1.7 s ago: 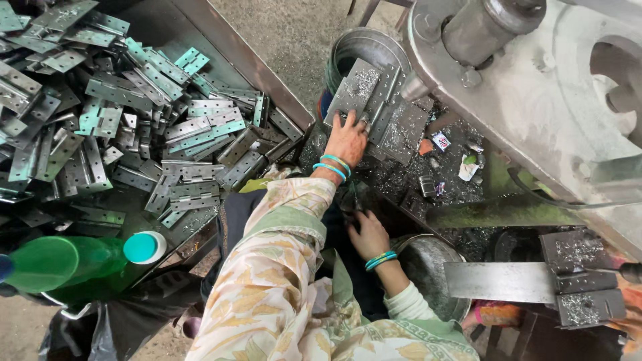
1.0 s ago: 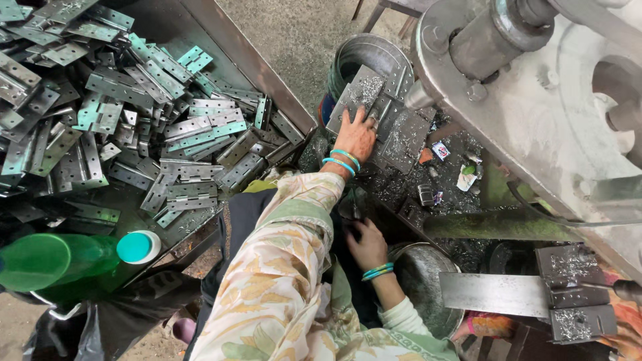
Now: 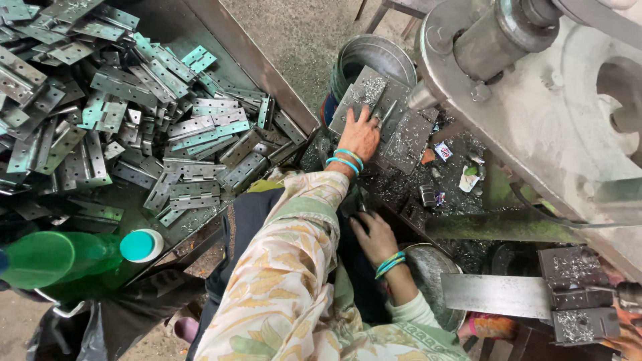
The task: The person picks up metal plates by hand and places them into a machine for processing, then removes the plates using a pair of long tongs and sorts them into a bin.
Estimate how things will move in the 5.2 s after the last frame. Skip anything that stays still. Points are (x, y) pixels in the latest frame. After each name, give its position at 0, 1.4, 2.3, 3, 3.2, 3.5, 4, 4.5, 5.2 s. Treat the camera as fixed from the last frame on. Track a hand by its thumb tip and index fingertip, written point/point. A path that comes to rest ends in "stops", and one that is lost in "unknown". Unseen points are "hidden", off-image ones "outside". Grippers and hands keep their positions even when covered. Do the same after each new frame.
steel butt hinge: (386, 114) (386, 102) (374, 139) (377, 175) (395, 175) (381, 153) (379, 138) (380, 120) (385, 115)
metal lever with black grip: (361, 207) (362, 201) (357, 210) (368, 229) (368, 229) (368, 229) (367, 211) (355, 210) (358, 208)
left hand: (374, 136)/(373, 130) (376, 129)/(377, 117) (354, 174)/(352, 165) (361, 173)/(368, 161) (377, 159)/(381, 148) (360, 145)/(367, 123) (367, 159)/(366, 151) (368, 147)/(367, 136) (373, 135)/(374, 122)
right hand: (353, 223)/(360, 216) (358, 215)/(363, 209) (353, 220)/(360, 214) (383, 206)/(395, 186) (397, 187)/(406, 172) (392, 175)/(396, 160) (365, 225)/(373, 200) (347, 237)/(351, 220) (352, 233)/(354, 220)

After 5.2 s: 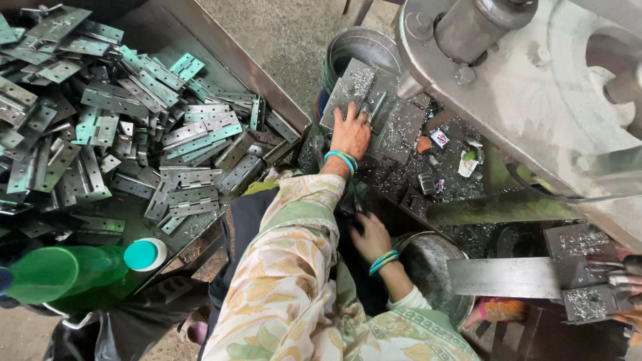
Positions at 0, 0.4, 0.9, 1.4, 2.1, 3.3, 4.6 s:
steel butt hinge: (376, 107) (379, 102) (382, 93) (388, 91) stops
steel butt hinge: hidden hidden hidden hidden (252, 148) (368, 122) (374, 109)
left hand: (366, 129)/(366, 115) (366, 128)/(365, 118) (374, 126)/(372, 110) (354, 120)/(351, 102) (241, 161)/(240, 146) (354, 150)/(358, 138) (363, 127)/(364, 117)
right hand: (351, 228)/(353, 215) (344, 232)/(343, 222) (354, 231)/(356, 219) (362, 221)/(366, 208) (352, 224)/(356, 209) (349, 226)/(352, 214) (344, 232)/(343, 223)

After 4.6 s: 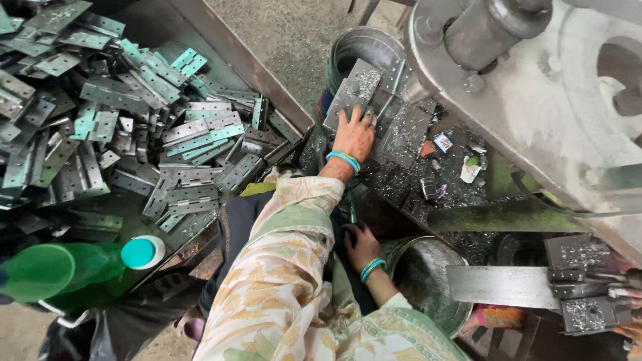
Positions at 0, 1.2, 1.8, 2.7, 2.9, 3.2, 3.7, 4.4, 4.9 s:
steel butt hinge: (381, 110) (386, 92) (374, 122) (391, 154) (392, 147) (380, 138) (376, 126) (374, 114) (380, 111)
metal lever with black grip: (352, 213) (351, 210) (361, 211) (370, 231) (370, 231) (370, 231) (366, 210) (360, 210) (357, 217)
left hand: (369, 129)/(370, 118) (376, 122)/(376, 110) (359, 155)/(357, 145) (376, 146)/(376, 136) (359, 137)/(363, 119) (357, 154)/(363, 137) (359, 150)/(360, 138) (361, 139)/(361, 130) (367, 135)/(366, 125)
right hand: (347, 234)/(346, 225) (346, 235)/(348, 223) (356, 220)/(359, 206) (398, 170)/(413, 154) (411, 164)/(422, 151) (375, 170)/(377, 155) (351, 228)/(357, 204) (357, 222)/(368, 192) (353, 229)/(359, 201)

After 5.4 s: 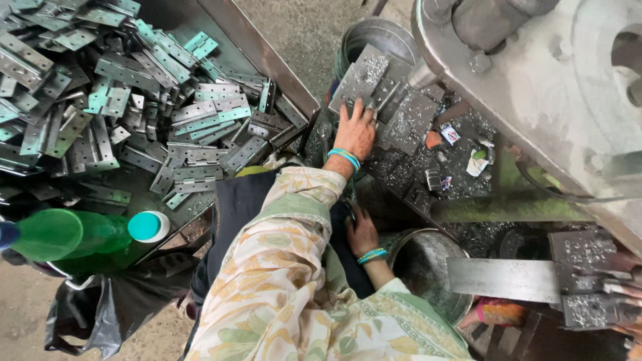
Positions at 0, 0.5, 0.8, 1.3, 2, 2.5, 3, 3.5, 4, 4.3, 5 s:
steel butt hinge: (386, 99) (382, 95) (383, 91) (382, 89) (385, 85) (391, 79) stops
steel butt hinge: hidden hidden hidden hidden hidden hidden (291, 136) (279, 133) (381, 124) (373, 118) (375, 108)
metal lever with black grip: (351, 199) (353, 195) (360, 188) (350, 201) (349, 203) (352, 199) (348, 189) (356, 192) (357, 197) (360, 194) (352, 200)
left hand: (367, 132)/(369, 116) (371, 120)/(372, 104) (371, 123)/(371, 107) (370, 124)/(371, 108) (374, 115)/(373, 104) (238, 131)/(241, 117) (286, 155)/(289, 140) (265, 135)/(273, 121) (369, 142)/(391, 126) (366, 150)/(378, 137) (363, 136)/(363, 127)
right hand: (349, 219)/(353, 204) (353, 213)/(354, 204) (360, 204)/(362, 193) (346, 220)/(346, 211) (347, 221)/(345, 213) (357, 212)/(361, 198) (355, 209)/(359, 196) (357, 213)/(360, 199) (352, 215)/(358, 198) (351, 212)/(359, 199) (347, 226)/(345, 217)

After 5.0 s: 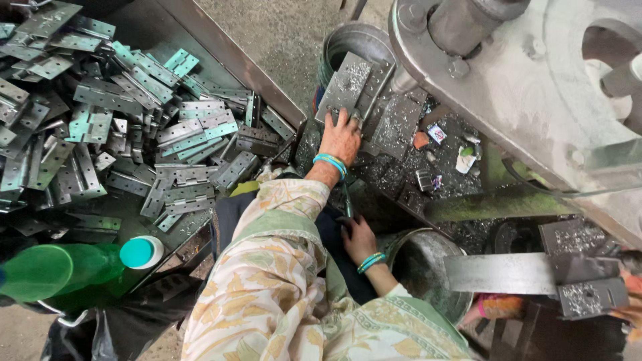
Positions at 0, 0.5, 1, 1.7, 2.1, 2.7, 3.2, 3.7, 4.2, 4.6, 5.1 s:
steel butt hinge: (366, 110) (371, 99) (372, 100) (374, 98) (375, 99) (376, 99) (379, 96) (378, 85) (368, 102) (357, 128) (363, 145)
metal lever with black grip: (348, 206) (349, 196) (352, 201) (349, 205) (354, 192) (356, 192) (352, 205) (347, 206) (350, 197) (351, 199) (360, 218)
left hand: (355, 140)/(356, 130) (359, 128)/(359, 122) (359, 127)/(361, 121) (357, 129)/(362, 118) (361, 133)/(363, 117) (366, 133)/(364, 120) (364, 126)/(363, 116) (365, 116)/(366, 105) (356, 132)/(354, 126) (346, 156)/(347, 143) (352, 142)/(355, 130)
right hand: (345, 231)/(343, 221) (350, 223)/(350, 213) (352, 219)/(355, 208) (347, 227)/(347, 217) (358, 211)/(359, 199) (360, 210)/(360, 198) (351, 224)/(348, 217) (345, 228)/(345, 219) (351, 211)/(352, 201) (351, 210)/(353, 200) (374, 187)/(381, 169)

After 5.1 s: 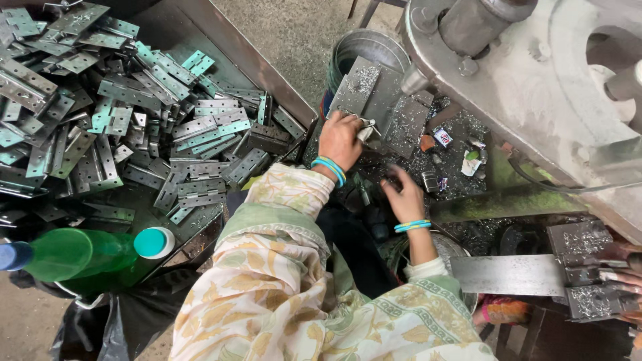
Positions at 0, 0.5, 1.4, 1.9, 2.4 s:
steel butt hinge: (372, 141) (387, 143) (379, 115) (379, 115) (380, 106)
metal lever with black grip: (371, 209) (371, 209) (365, 195) (358, 206) (361, 199)
left hand: (361, 138)/(365, 127) (357, 128)/(355, 110) (370, 139)/(366, 133) (373, 138)/(368, 129) (371, 129)/(370, 121)
right hand: (382, 182)/(389, 165) (402, 155)/(408, 147) (360, 221)/(365, 201) (354, 225)/(352, 216) (358, 219)/(358, 211)

